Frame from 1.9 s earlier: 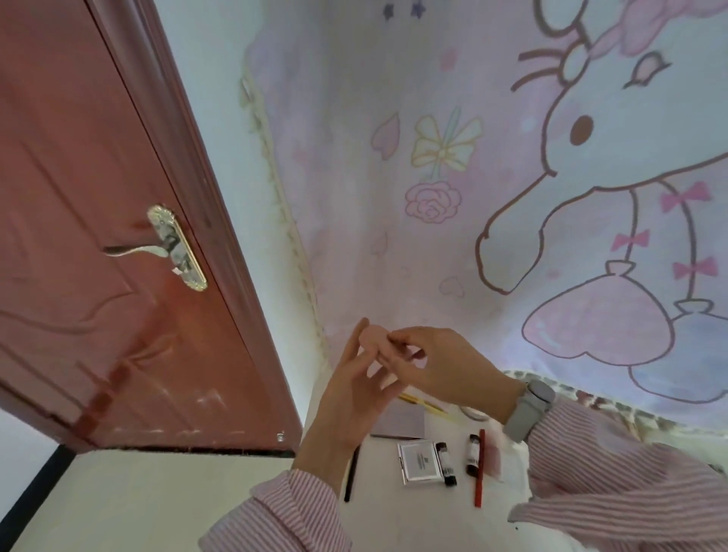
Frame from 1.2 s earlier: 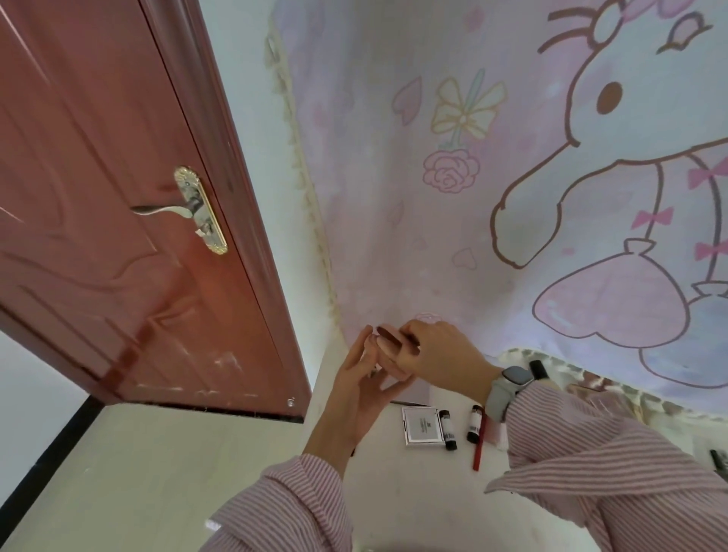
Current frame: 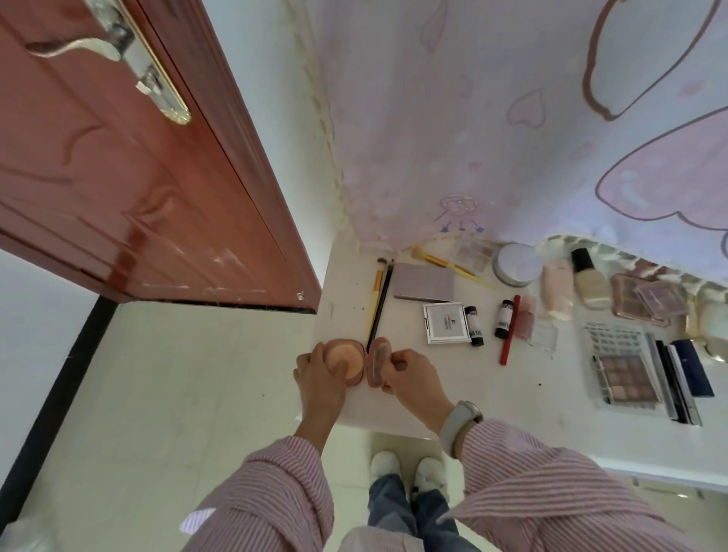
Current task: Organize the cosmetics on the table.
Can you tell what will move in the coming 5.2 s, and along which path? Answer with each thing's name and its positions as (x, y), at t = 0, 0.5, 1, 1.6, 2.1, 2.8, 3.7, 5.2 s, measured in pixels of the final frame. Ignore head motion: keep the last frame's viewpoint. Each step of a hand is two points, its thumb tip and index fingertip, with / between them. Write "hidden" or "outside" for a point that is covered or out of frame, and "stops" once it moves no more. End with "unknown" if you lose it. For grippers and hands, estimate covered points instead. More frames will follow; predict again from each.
round pink powder compact: (346, 361) (346, 354) (346, 355) (354, 342) stops
square silver compact: (446, 323) (446, 323) (437, 322) (435, 338) (458, 336) (532, 336) (503, 383) (475, 413)
left hand: (341, 360)/(320, 345) (339, 355)/(322, 336) (355, 383)/(326, 338) (358, 365)/(331, 322) (415, 325)/(426, 337) (494, 321)/(498, 314) (442, 355)/(470, 349) (426, 388)/(483, 390)
right hand: (379, 344)/(380, 372) (396, 356)/(397, 353) (448, 337)/(437, 309) (428, 356)/(424, 307) (447, 360)/(476, 318) (533, 339)/(509, 312) (519, 364)/(486, 360) (480, 414)/(461, 398)

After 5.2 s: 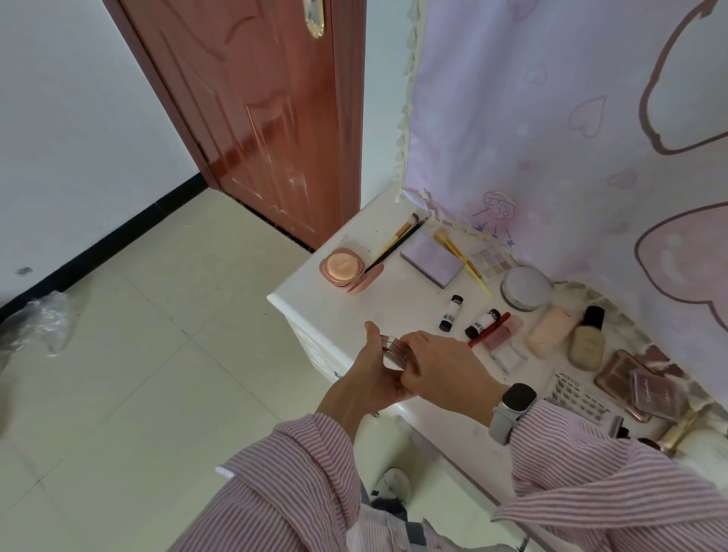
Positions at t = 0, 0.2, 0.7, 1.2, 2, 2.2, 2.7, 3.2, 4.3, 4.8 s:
square silver compact: (396, 352) (401, 365) (387, 359) (366, 338) (321, 301) stops
white and black lip tint tube: (452, 313) (452, 313) (452, 313) (452, 313) (452, 313) (452, 313) (429, 324) (404, 337) (409, 333) (401, 336)
lip tint cap with applicator: hidden hidden hidden hidden hidden hidden hidden hidden (428, 320) (464, 300)
left hand: (373, 320)/(419, 349) (370, 322)/(415, 359) (371, 321)/(411, 356) (361, 332)/(353, 325) (327, 308)/(301, 287) (326, 303)/(294, 277) (327, 328)/(290, 290) (337, 359)/(328, 339) (413, 338)/(408, 324) (404, 336)/(400, 326)
right hand: (400, 356)/(396, 341) (408, 342)/(400, 323) (402, 335)/(400, 341) (386, 321)/(397, 338) (342, 306)/(336, 313) (344, 304)/(341, 311) (435, 313)/(454, 300) (409, 330)/(410, 330) (417, 320)/(418, 310) (460, 295)/(460, 295)

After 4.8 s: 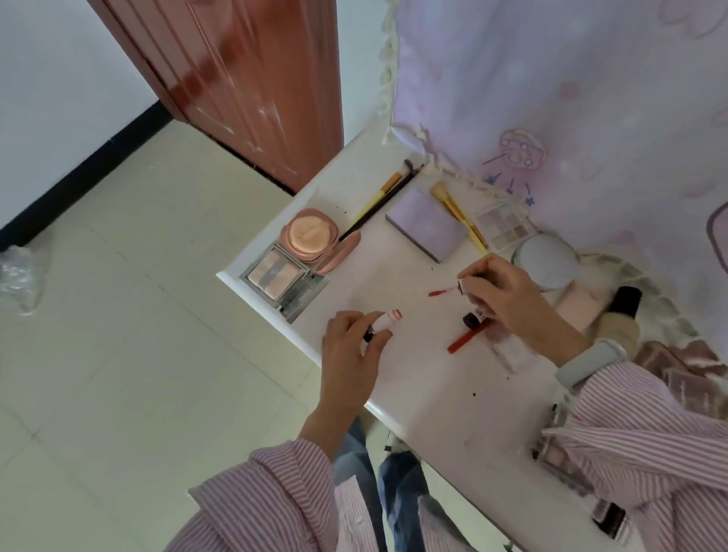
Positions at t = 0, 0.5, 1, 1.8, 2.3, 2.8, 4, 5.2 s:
white and black lip tint tube: (383, 323) (375, 294) (374, 276) stops
lip tint cap with applicator: (464, 287) (420, 259) (391, 261) (392, 267) stops
black makeup pencil: (381, 204) (381, 204) (381, 204) (381, 204) (363, 218) (388, 170) (407, 400) (429, 363)
yellow makeup brush with dark tip: (379, 196) (379, 196) (379, 196) (379, 196) (355, 217) (396, 181) (449, 290) (404, 261)
left hand: (386, 326)/(382, 311) (383, 299)/(374, 285) (380, 278)/(368, 272) (370, 313)/(346, 299) (369, 315)/(346, 300) (370, 316)/(349, 300) (380, 350)/(398, 364) (350, 358)/(360, 356)
right hand: (459, 278)/(459, 280) (418, 258)/(413, 245) (390, 264)/(389, 250) (381, 200)/(366, 179) (373, 199)/(358, 199) (403, 160)/(390, 163) (442, 299)/(440, 289) (431, 338)/(435, 359)

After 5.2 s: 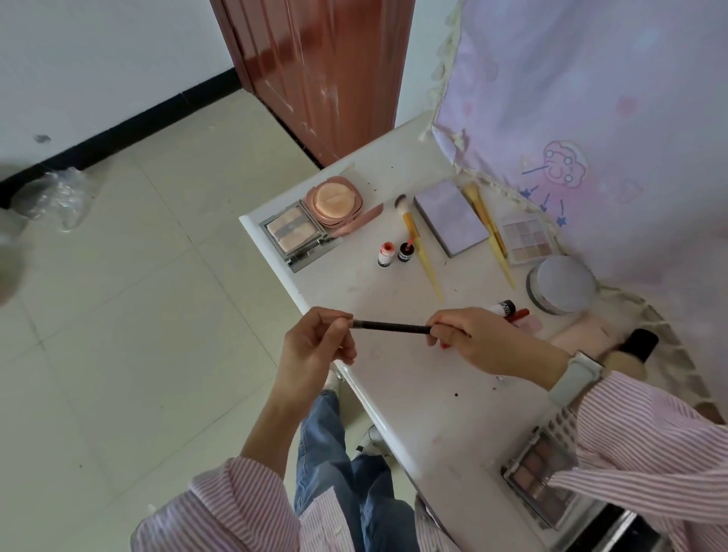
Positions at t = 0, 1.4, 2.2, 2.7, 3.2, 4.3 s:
black makeup pencil: (415, 329) (390, 292) (386, 287) stops
rectangular mirrored powder compact: (450, 217) (450, 217) (445, 209) (473, 204) (424, 333) (413, 316)
left hand: (342, 321)/(352, 321) (361, 293)/(366, 290) (373, 312)/(365, 294) (374, 311)/(367, 293) (384, 296)/(430, 306) (420, 288)/(418, 278)
right hand: (427, 325)/(425, 346) (395, 299)/(394, 285) (436, 239)/(455, 225) (466, 225)/(473, 201) (426, 361)/(417, 310) (424, 341)/(408, 306)

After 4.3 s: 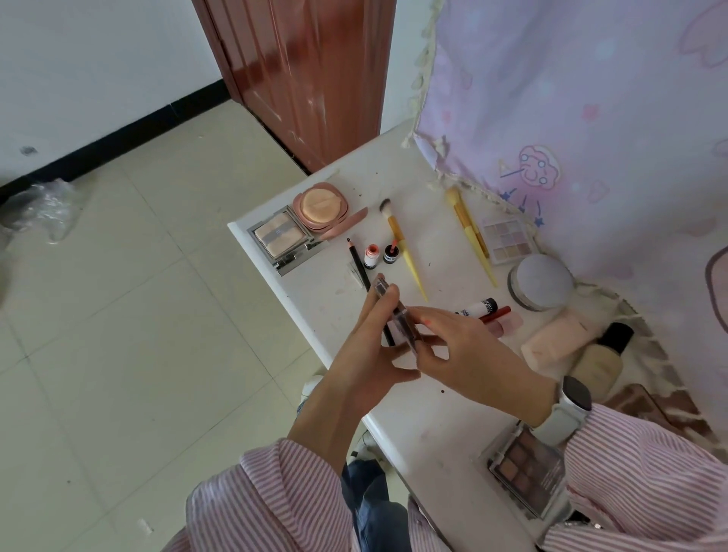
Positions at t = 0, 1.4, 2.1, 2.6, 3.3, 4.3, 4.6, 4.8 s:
yellow makeup brush with tan bristles: (468, 224) (468, 224) (468, 224) (469, 222) (423, 250) stops
thin yellow makeup brush: (482, 257) (482, 257) (482, 257) (478, 241) (471, 217) (420, 264) stops
rectangular mirrored powder compact: (397, 314) (400, 164) stops
small clear eyeshadow palette: (507, 240) (507, 240) (507, 240) (507, 240) hidden (490, 231) (456, 243) (417, 304)
left hand: (402, 287)/(402, 279) (376, 162)/(366, 134) (353, 164)/(353, 148) (392, 247)/(396, 233) (357, 335)/(341, 311) (356, 333)/(340, 308) (362, 305)/(371, 296) (393, 274)/(429, 291)
right hand: (408, 339)/(393, 305) (438, 131)/(439, 135) (409, 258)/(414, 247) (472, 259)/(481, 249) (474, 236)/(481, 227) (478, 243)/(503, 219) (441, 264)/(451, 218) (402, 331)/(409, 267)

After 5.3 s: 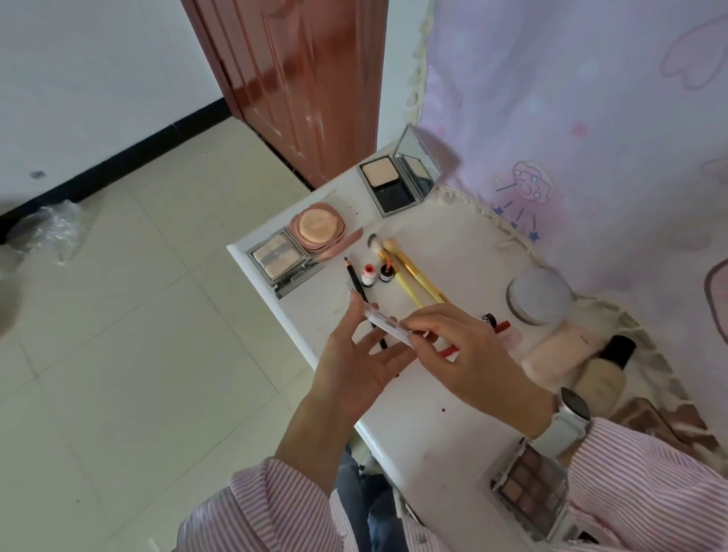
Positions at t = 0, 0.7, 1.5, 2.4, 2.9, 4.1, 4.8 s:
small clear eyeshadow palette: (389, 326) (376, 314) (411, 334) (458, 230) stops
round loose powder jar: (539, 297) (539, 297) (539, 297) (539, 297) (537, 294) (414, 352) (405, 354)
left hand: (367, 292)/(389, 303) (371, 290)/(385, 289) (398, 294)/(423, 317) (456, 232)/(438, 219) (435, 317)/(440, 297) (385, 305)/(421, 323) (383, 316)/(411, 326)
right hand: (410, 333)/(400, 322) (403, 326)/(390, 312) (439, 314)/(428, 298) (517, 230)/(506, 248) (520, 299)/(527, 283) (404, 359)/(412, 282) (387, 352)/(398, 304)

